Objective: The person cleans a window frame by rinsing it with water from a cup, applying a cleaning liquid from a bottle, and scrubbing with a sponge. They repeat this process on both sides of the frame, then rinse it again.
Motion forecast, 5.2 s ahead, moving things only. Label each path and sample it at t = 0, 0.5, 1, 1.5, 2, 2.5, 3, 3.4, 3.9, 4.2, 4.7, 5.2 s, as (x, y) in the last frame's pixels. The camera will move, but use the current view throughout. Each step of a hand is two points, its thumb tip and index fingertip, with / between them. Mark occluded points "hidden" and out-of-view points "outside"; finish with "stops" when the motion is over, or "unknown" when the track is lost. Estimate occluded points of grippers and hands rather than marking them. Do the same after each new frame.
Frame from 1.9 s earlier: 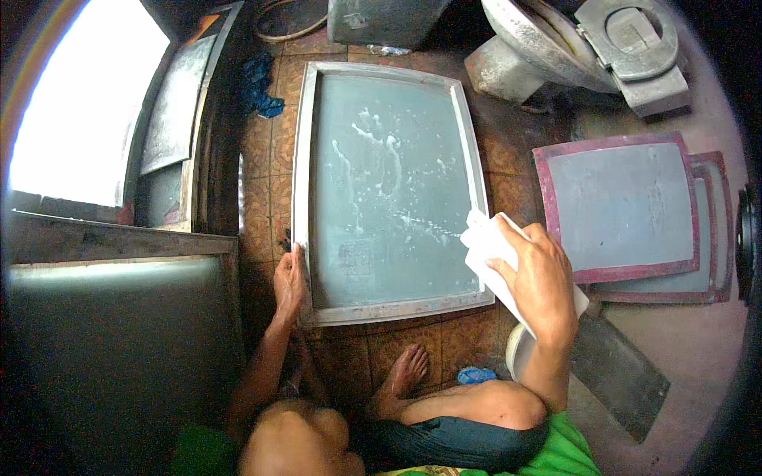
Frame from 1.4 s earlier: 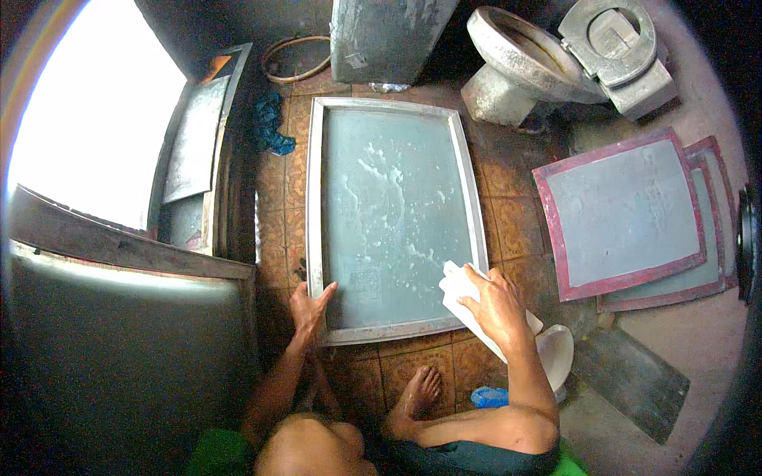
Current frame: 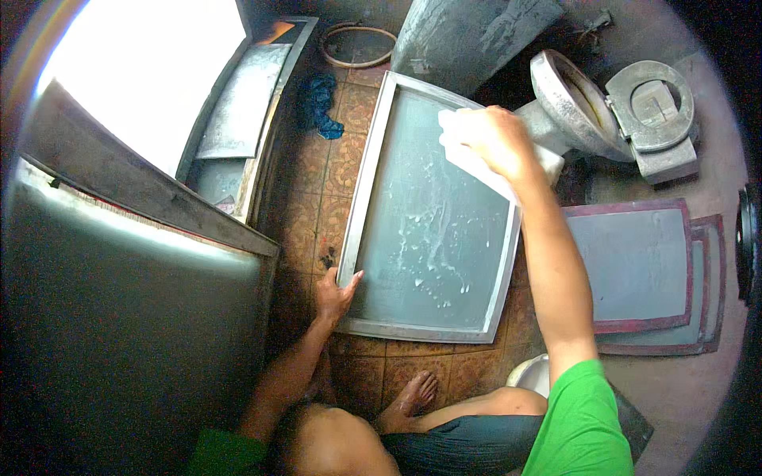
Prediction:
aluminium-framed mesh screen: (431, 212) (431, 207) (439, 208) (438, 212) (437, 212) (440, 218) (440, 221) (448, 217) (442, 218) (436, 217) stops
white plastic bottle: (488, 157) (495, 134) (543, 156) (536, 222) (551, 242) (511, 267) (512, 279) (569, 259) (554, 253) (537, 261) (556, 204) (539, 179)
right hand: (461, 136)/(464, 129) (470, 112)/(477, 110) (530, 132)/(539, 119) (537, 199)/(554, 177) (562, 221)/(589, 200) (509, 253)/(534, 222) (511, 268)/(531, 238) (549, 263)/(577, 248) (546, 253)/(571, 231) (544, 248)/(568, 225) (557, 194)/(579, 166) (540, 170)/(561, 145)

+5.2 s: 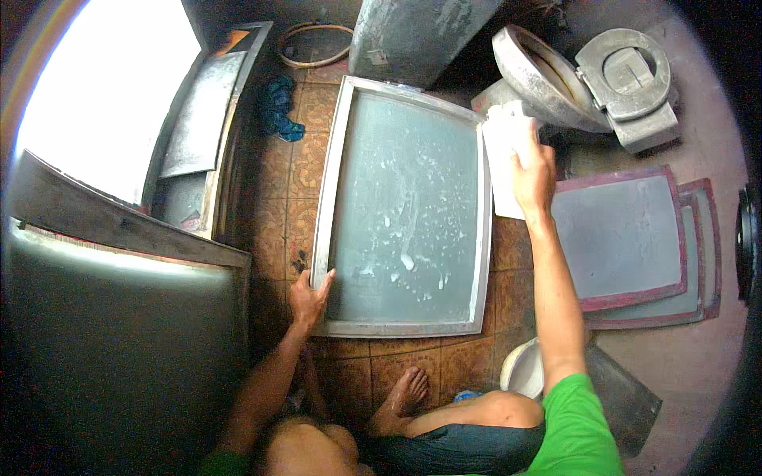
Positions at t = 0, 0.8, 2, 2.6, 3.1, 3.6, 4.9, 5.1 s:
aluminium-framed mesh screen: (406, 208) (409, 208) (402, 216) (412, 213) (399, 216) (420, 215) (410, 211) (405, 207)
white plastic bottle: (510, 162) (455, 160) (477, 322) (471, 300) (498, 312) (499, 291) (522, 197) (534, 175)
left hand: (333, 272)/(319, 274) (339, 269)/(324, 272) (319, 263)/(317, 276) (326, 261)/(324, 275) (315, 264)/(313, 278) (325, 260)/(322, 276) (324, 266)/(322, 276) (324, 267)/(322, 279)
right hand: (510, 153)/(530, 125) (449, 154)/(450, 122) (466, 332)/(465, 293) (467, 311)/(466, 282) (484, 315)/(483, 282) (487, 291)/(491, 258) (513, 189)/(518, 166) (526, 162)/(531, 140)

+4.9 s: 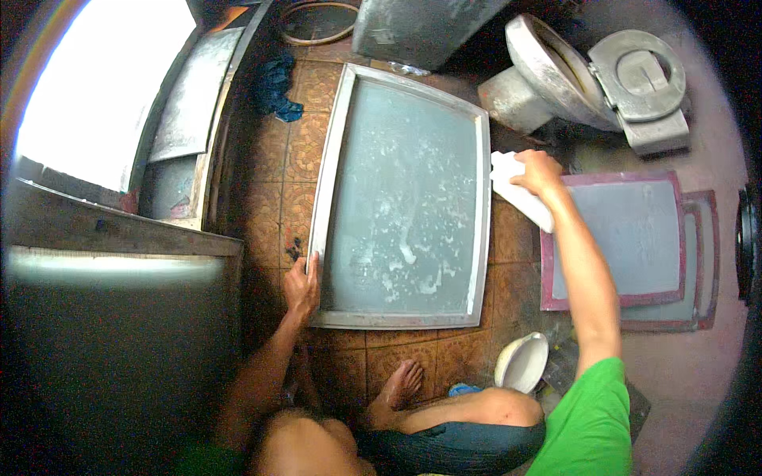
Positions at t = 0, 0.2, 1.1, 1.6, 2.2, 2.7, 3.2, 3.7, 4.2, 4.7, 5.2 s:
white plastic bottle: (522, 190) (537, 170) (498, 114) (439, 107) (425, 93) (421, 110) (403, 160) (433, 195) (393, 243) (427, 268) (461, 398)
left hand: (314, 254)/(312, 264) (314, 255)/(312, 267) (316, 266)/(310, 273) (320, 264)/(316, 273) (320, 262)/(317, 271) (314, 262)/(311, 271) (319, 259)/(316, 269) (316, 255)/(314, 265) (310, 254)/(309, 269) (293, 244)/(294, 257) (283, 238)/(282, 249)
right hand: (513, 182)/(519, 159) (529, 155)/(535, 133) (482, 106)/(484, 85) (424, 97)/(429, 81) (405, 77)/(415, 70) (394, 99)/(401, 92) (391, 143)/(400, 137) (404, 179)/(414, 171) (385, 242)/(391, 219) (421, 291)/(460, 250) (450, 408)/(473, 410)

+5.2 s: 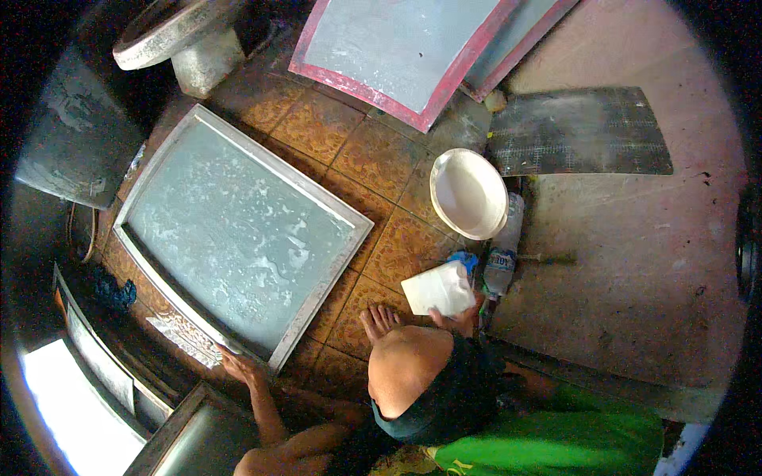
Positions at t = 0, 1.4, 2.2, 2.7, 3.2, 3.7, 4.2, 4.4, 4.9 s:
white plastic scoop cup: (469, 194) (391, 172) (316, 197) (303, 199) (303, 202) (358, 168) (430, 156) stops
blue scrub sponge: (463, 261) (463, 261) (463, 261) (463, 261) (463, 261) (463, 261) (463, 261) (463, 261) (336, 220)
right hand: (441, 304)/(466, 282) (425, 202)/(428, 191) (357, 213)/(363, 194) (345, 214)/(352, 195) (347, 215)/(353, 195) (394, 186)/(391, 185) (460, 185)/(459, 183) (469, 270)/(452, 250) (350, 249)/(350, 204)

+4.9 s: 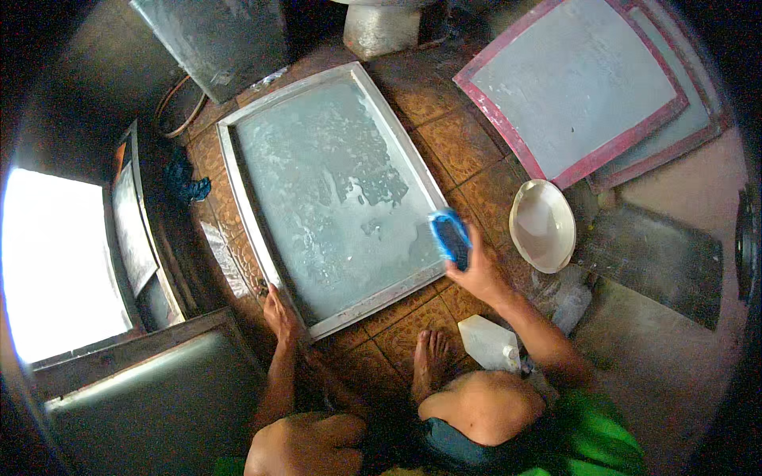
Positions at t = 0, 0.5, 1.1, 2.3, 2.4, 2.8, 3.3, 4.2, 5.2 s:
aluminium-framed mesh screen: (331, 200) (331, 202) (339, 199) (339, 198) (336, 200) (339, 198) (334, 192) (350, 186) (349, 194)
blue scrub sponge: (451, 239) (373, 133) (328, 95) (313, 197) (297, 268) (402, 259) (280, 185) (405, 131) (333, 105)
left hand: (267, 289)/(283, 302) (277, 291)/(289, 305) (288, 296)/(295, 311) (279, 286)/(290, 300) (276, 288)/(288, 302) (278, 286)/(292, 300) (277, 284)/(288, 294) (307, 277)/(309, 291) (318, 298)/(294, 292)
right hand: (443, 269)/(462, 231) (366, 151)/(386, 115) (326, 114)/(337, 78) (319, 221)/(317, 179) (316, 282)/(291, 254) (425, 270)/(398, 249) (294, 202)/(274, 169) (403, 150)/(417, 109) (334, 122)/(337, 86)

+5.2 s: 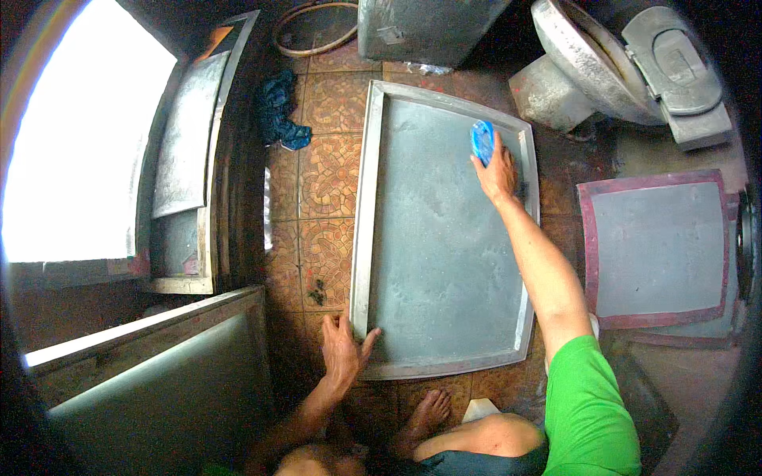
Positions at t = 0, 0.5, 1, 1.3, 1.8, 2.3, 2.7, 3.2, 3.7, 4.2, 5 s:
blue scrub sponge: (483, 143) (404, 131) (417, 234) (383, 293) (433, 292) (443, 246) (496, 241) (417, 304) (389, 156) (485, 133) (417, 345)
left hand: (374, 326)/(351, 306) (369, 335)/(347, 310) (358, 330)/(344, 306) (353, 327)/(339, 303) (360, 322)/(344, 301) (356, 323)/(339, 303) (364, 327)/(343, 305) (364, 330)/(344, 309) (360, 333)/(338, 312) (365, 336)/(345, 311) (359, 329)/(342, 302)
right hand: (474, 159)/(499, 130) (411, 150)/(411, 114) (426, 252)/(428, 217) (394, 313)/(395, 282) (436, 312)/(448, 283) (446, 266)/(458, 234) (493, 256)/(512, 227) (428, 315)/(410, 299) (396, 174)/(396, 137) (480, 145)/(498, 123) (430, 349)/(409, 344)

